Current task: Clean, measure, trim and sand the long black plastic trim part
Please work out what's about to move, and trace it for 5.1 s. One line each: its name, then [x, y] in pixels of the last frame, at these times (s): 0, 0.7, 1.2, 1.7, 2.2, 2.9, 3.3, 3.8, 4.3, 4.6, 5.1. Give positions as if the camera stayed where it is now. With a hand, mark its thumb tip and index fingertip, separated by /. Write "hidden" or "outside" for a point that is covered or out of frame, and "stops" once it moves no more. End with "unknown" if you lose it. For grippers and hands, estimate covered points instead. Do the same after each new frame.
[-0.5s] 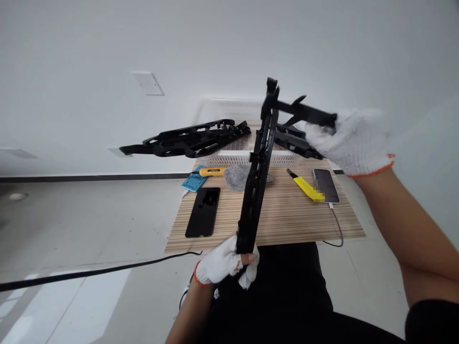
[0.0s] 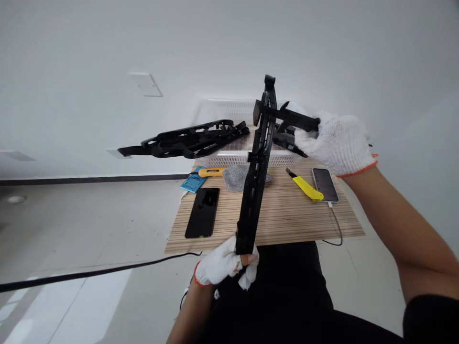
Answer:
long black plastic trim part: [257, 172] [256, 172] [255, 172] [254, 173] [255, 173] [252, 171] [251, 173] [247, 174] [247, 174] [250, 185] [250, 198]
black caliper: [298, 119] [296, 121] [298, 121] [289, 135] [288, 136] [283, 165] [282, 164] [284, 168] [274, 181] [275, 180] [271, 184]
left hand: [259, 256]/[246, 277] [258, 255]/[247, 277] [259, 255]/[246, 276] [258, 253]/[248, 277] [258, 252]/[250, 279] [260, 250]/[253, 262] [260, 250]/[254, 263] [259, 248]/[252, 265] [258, 247]/[253, 262] [244, 231]/[256, 246] [236, 292]/[258, 246]
right hand: [303, 129]/[312, 117] [303, 129]/[307, 120] [302, 131]/[308, 120] [296, 142]/[305, 138] [293, 143]/[304, 140] [286, 163]/[289, 153] [287, 164]/[294, 163] [283, 168]/[291, 161] [280, 181]/[284, 175] [280, 180]/[287, 181] [272, 187]/[281, 183]

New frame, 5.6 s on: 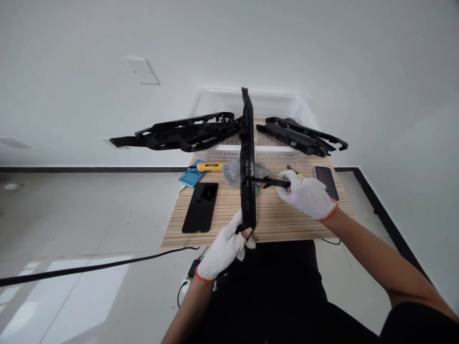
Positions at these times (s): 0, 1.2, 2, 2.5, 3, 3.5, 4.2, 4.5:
long black plastic trim part: [247, 167] [255, 159] [256, 151] [257, 151] [257, 150] [256, 149] [267, 151] [264, 149]
black caliper: [278, 183] [276, 168] [272, 182] [273, 183] [270, 194] [273, 195] stops
left hand: [252, 228]/[250, 210] [256, 228]/[247, 200] [249, 223]/[245, 201] [249, 222]/[244, 201] [250, 220]/[243, 204] [250, 220]/[246, 203] [254, 225]/[253, 210] [255, 224]/[253, 210]
right hand: [281, 181]/[286, 176] [277, 171]/[287, 158] [281, 185]/[279, 173] [273, 186]/[279, 167] [277, 195]/[274, 180] [276, 198]/[280, 188] [285, 198]/[284, 188] [284, 196]/[284, 189]

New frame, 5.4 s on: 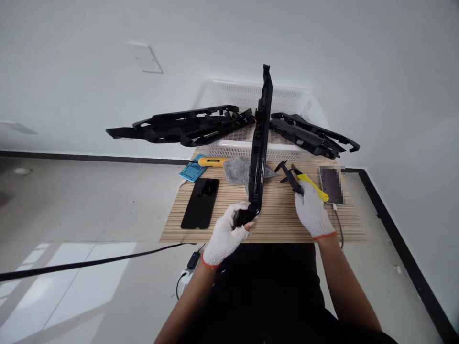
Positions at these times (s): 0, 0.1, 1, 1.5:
long black plastic trim part: [260, 143] [260, 143] [260, 135] [263, 132]
bright yellow utility knife: [311, 184] [311, 184] [307, 186] [290, 201]
left hand: [253, 222]/[247, 211] [253, 222]/[246, 210] [245, 199]/[246, 205] [253, 210]/[246, 202]
right hand: [298, 193]/[299, 184] [295, 193]/[296, 180] [309, 191]/[308, 181] [281, 214]/[279, 199]

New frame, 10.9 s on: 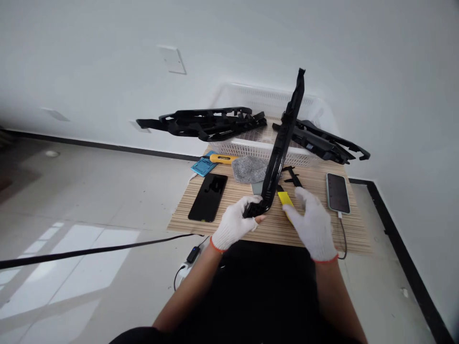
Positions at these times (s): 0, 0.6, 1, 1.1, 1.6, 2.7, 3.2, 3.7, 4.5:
bright yellow utility knife: [287, 202] [297, 219] [295, 214] [294, 215] [292, 219] [301, 218] [301, 218] [295, 212] [293, 220]
right hand: [284, 206]/[294, 191] [296, 226]/[292, 215] [291, 224]/[291, 216] unknown

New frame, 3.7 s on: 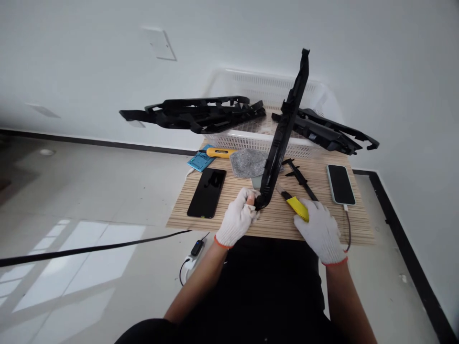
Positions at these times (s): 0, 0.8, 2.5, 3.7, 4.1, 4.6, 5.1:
long black plastic trim part: [283, 133] [287, 128] [288, 133] [287, 133] [285, 128] [266, 127] [264, 128]
bright yellow utility knife: [297, 206] [295, 214] [305, 198] [290, 205] stops
right hand: [299, 215]/[300, 201] [302, 212]/[302, 208] [301, 203]/[308, 196] [261, 213]/[264, 216] [262, 211]/[264, 214] [262, 217]/[263, 211] [260, 217]/[260, 224]

